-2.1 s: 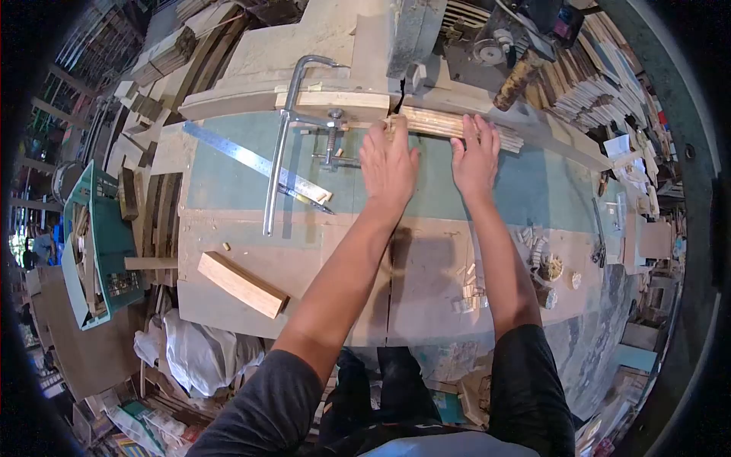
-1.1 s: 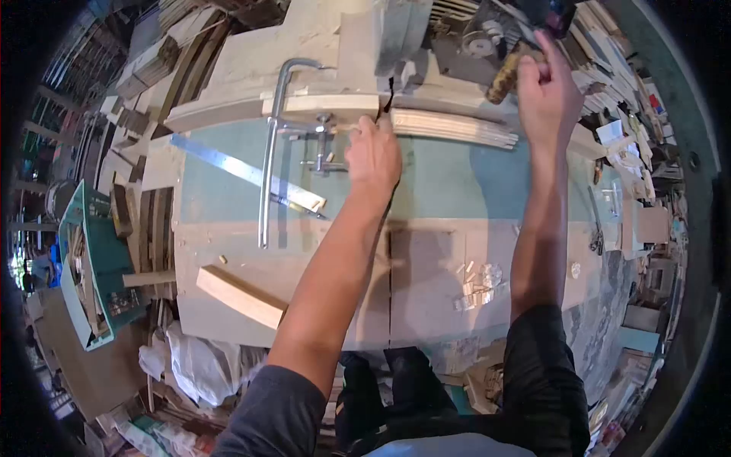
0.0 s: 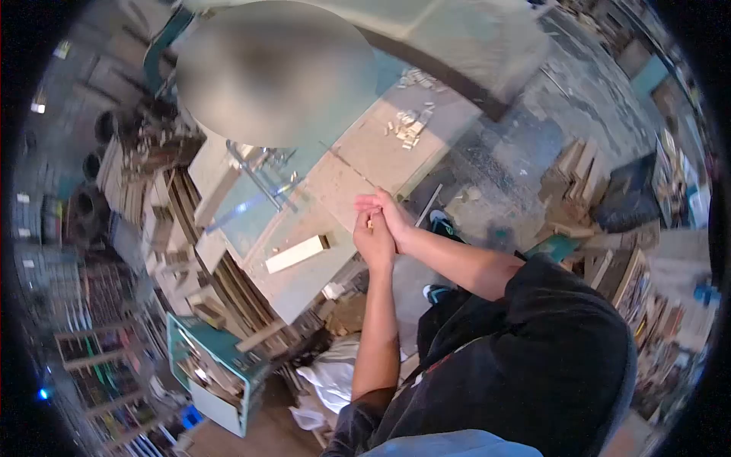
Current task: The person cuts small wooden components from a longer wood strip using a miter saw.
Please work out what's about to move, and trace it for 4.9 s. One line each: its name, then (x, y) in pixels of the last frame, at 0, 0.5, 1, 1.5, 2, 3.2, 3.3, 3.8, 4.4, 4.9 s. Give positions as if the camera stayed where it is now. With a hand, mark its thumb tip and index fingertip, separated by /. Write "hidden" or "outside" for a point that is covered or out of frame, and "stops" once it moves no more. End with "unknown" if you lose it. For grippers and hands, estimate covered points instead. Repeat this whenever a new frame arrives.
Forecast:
clear plastic bag: hidden hidden hidden hidden hidden (634, 209) (643, 196) (630, 116) (581, 60) (549, 39)
handful of short wooden dowels: (371, 221) (414, 186) hidden hidden hidden hidden hidden (408, 110) stops
left hand: (376, 207)/(377, 206) (399, 175)/(412, 166) (376, 100)/(372, 93) (423, 84)/(400, 82) (421, 81)/(397, 81) (590, 162)/(582, 160) (612, 154)/(598, 160) (629, 95)/(623, 105) (572, 39)/(569, 39) (531, 33)/(536, 32)
right hand: (375, 190)/(356, 201) (461, 194)/(452, 194) (560, 286)/(555, 288) (586, 302)/(584, 300) (583, 290)/(583, 288) (636, 213)/(639, 214) (647, 195)/(650, 197) (633, 113)/(634, 110) (590, 75)/(591, 74) (552, 35)/(549, 38)

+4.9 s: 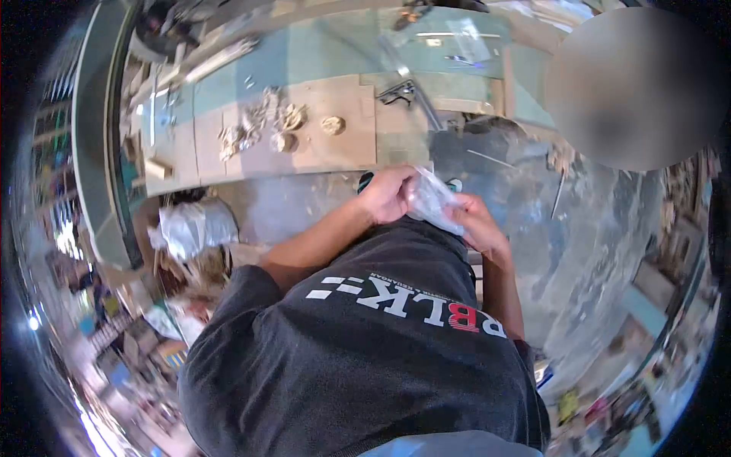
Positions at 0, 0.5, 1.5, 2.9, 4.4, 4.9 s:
clear plastic bag: (434, 200) (288, 200) (261, 190) (256, 166) (255, 169) (253, 172)
left hand: (418, 169)/(424, 175) (278, 202)/(287, 209) (243, 190)/(252, 191) (240, 171)/(250, 165) (237, 175)/(245, 166) (236, 176)/(244, 167)
right hand: (454, 200)/(447, 196) (334, 130)/(334, 106) (262, 181)/(265, 156) (281, 130)/(273, 109) (224, 141)/(218, 135) (224, 154)/(221, 139)

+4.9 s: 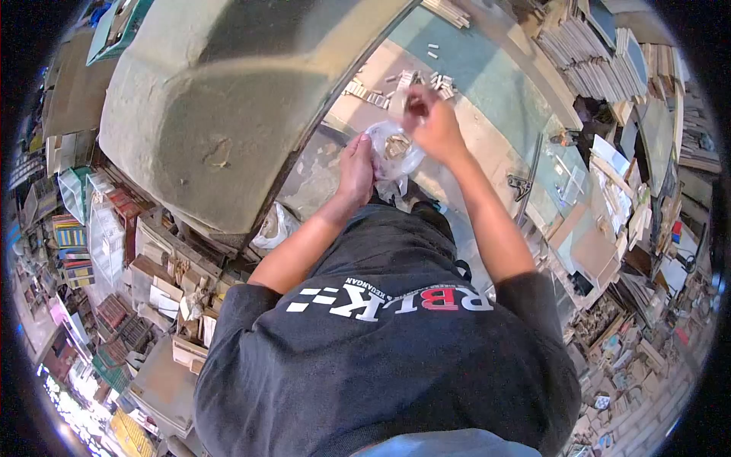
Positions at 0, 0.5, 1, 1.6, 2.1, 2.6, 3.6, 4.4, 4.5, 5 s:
clear plastic bag: (393, 151) (390, 152) (392, 151) (385, 144) (449, 182) (495, 173) (491, 174) (499, 180) (498, 183) (506, 184)
pile of loose short dowels: (425, 86) (425, 86) (425, 86) (425, 86) (425, 86) (425, 86) (441, 102) (447, 109) stops
row of short wooden dowels: (365, 94) (348, 84) (361, 82) hidden hidden hidden hidden hidden hidden hidden
left hand: (367, 136)/(380, 133) (364, 136)/(378, 134) (366, 134)/(379, 136) (371, 119)/(384, 117) (437, 156)/(449, 157) (398, 111)/(373, 73) (453, 96)/(453, 83) (503, 191)/(513, 181) (498, 191)/(506, 179) (520, 175)/(524, 171)
right hand: (398, 114)/(404, 93) (347, 93)/(345, 65) (356, 84)/(358, 76) (395, 129)/(397, 118) (446, 191)/(456, 169) (490, 179)/(505, 161) (510, 192)/(522, 186) (514, 194)/(516, 185) (514, 195)/(515, 186) (522, 199)/(523, 188)

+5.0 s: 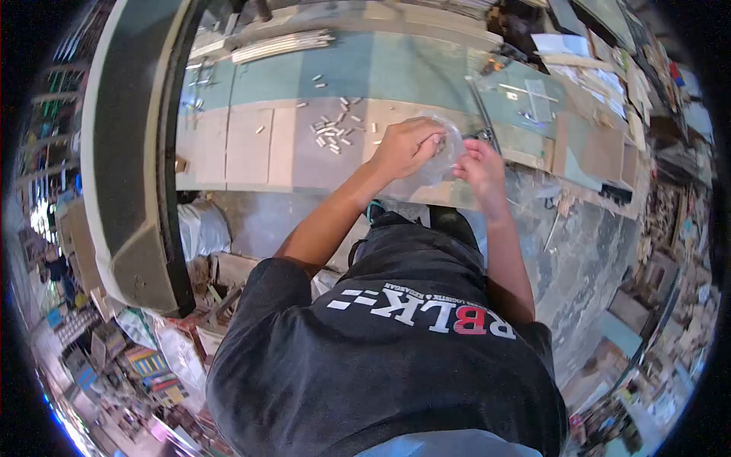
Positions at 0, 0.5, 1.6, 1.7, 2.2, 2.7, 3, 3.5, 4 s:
pile of loose short dowels: (333, 130) (334, 129) (340, 130) (341, 125) (361, 122) (359, 127) (359, 125) (346, 100) hidden
left hand: (433, 137)/(437, 129) (303, 119)/(283, 106) (378, 167)/(378, 146) (375, 164)/(367, 138) (379, 124)/(360, 104) (372, 120)/(366, 115) (371, 120)/(367, 117) (362, 101)/(357, 104) (461, 144)/(454, 138)
right hand: (463, 155)/(461, 143) (467, 161)/(466, 153) (461, 168)/(459, 160) (460, 169)/(459, 160) (462, 171)/(461, 162) (463, 157)/(463, 149) (469, 156)/(468, 149) (468, 152)/(467, 146) (467, 150)/(465, 143)

